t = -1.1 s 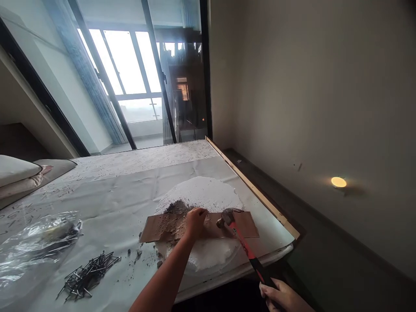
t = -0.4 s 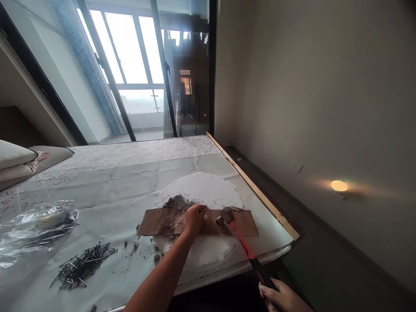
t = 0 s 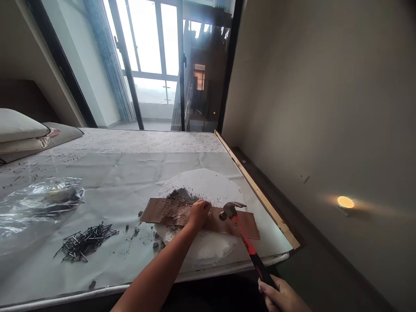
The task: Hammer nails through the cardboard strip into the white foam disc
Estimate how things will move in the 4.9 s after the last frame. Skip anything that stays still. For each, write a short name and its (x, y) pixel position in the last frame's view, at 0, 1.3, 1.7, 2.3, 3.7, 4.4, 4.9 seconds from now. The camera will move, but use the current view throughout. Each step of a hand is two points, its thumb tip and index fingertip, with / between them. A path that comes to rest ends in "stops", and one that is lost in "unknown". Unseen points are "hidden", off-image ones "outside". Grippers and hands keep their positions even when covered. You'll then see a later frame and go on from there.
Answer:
red and black claw hammer: (246, 241) (238, 213) (233, 223) (236, 204) (220, 200) stops
left hand: (210, 205)/(212, 207) (208, 209)/(211, 212) (208, 211)/(210, 214) (194, 205)/(197, 203) (186, 227)/(191, 221) (185, 216)/(186, 207) (184, 218)/(187, 207)
right hand: (257, 277)/(263, 292) (241, 245)/(246, 251) (239, 249)/(247, 256) (244, 232)/(244, 236) (193, 212)/(194, 208) (180, 213)/(181, 211) (181, 212)/(182, 210)

